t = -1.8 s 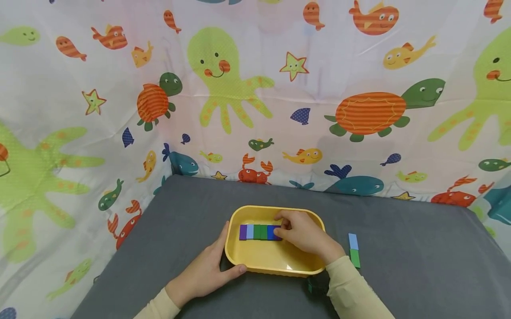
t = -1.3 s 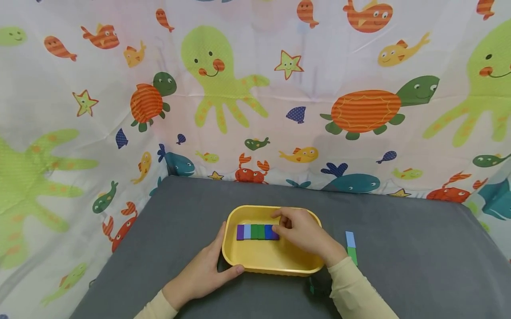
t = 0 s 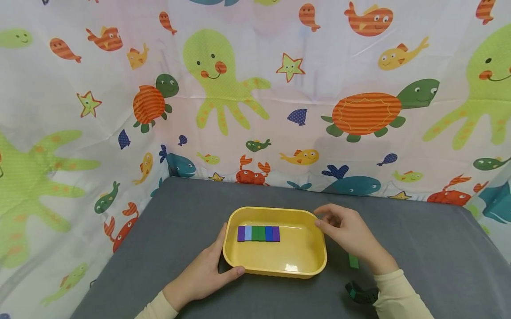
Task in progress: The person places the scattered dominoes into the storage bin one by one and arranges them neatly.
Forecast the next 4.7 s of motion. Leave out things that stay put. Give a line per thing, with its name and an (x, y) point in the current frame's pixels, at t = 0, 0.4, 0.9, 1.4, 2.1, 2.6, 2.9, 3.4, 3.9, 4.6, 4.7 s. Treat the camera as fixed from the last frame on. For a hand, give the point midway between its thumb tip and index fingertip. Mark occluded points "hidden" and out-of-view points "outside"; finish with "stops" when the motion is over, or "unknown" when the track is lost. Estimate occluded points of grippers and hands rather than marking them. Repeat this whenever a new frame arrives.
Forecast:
light blue domino: (351, 242) (351, 242) (351, 242) (352, 240) (356, 244) (359, 246) (360, 244) (362, 240) (355, 235) (338, 220) (333, 218)
right hand: (315, 218) (341, 227) (353, 238) (350, 239) (356, 240) (357, 246) (358, 244) (361, 241) (353, 235) (337, 221) (333, 219)

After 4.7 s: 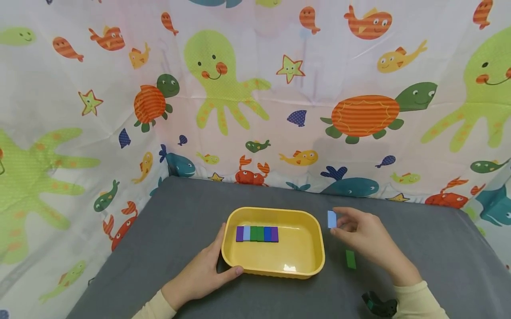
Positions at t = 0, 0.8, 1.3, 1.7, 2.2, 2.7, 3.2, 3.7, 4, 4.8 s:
light blue domino: (331, 219) (293, 220) (284, 221) (282, 227) (281, 232) stops
right hand: (331, 220) (294, 221) (285, 222) (282, 228) (282, 233) (284, 236) (279, 236) (278, 232) (279, 230) (282, 227)

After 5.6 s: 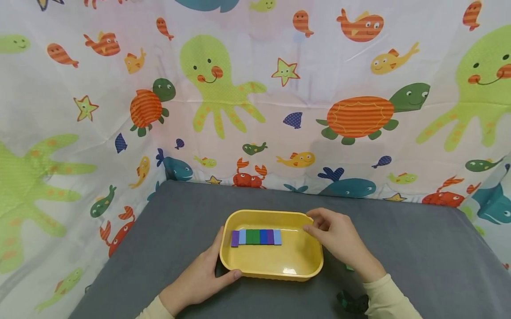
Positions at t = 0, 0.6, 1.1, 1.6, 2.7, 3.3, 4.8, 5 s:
green domino: (350, 266) (350, 266) (350, 260) (350, 262) (349, 250) (339, 233) (289, 224) (284, 224)
right hand: (306, 222) (333, 236) (345, 258) (348, 262) (347, 249) (337, 232) (289, 224) (286, 225)

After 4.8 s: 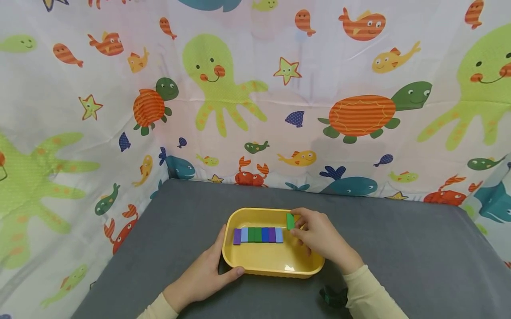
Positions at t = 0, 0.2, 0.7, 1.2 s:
green domino: (291, 222) (286, 222) (284, 229) (288, 233)
right hand: (291, 222) (288, 223) (285, 230) (287, 234)

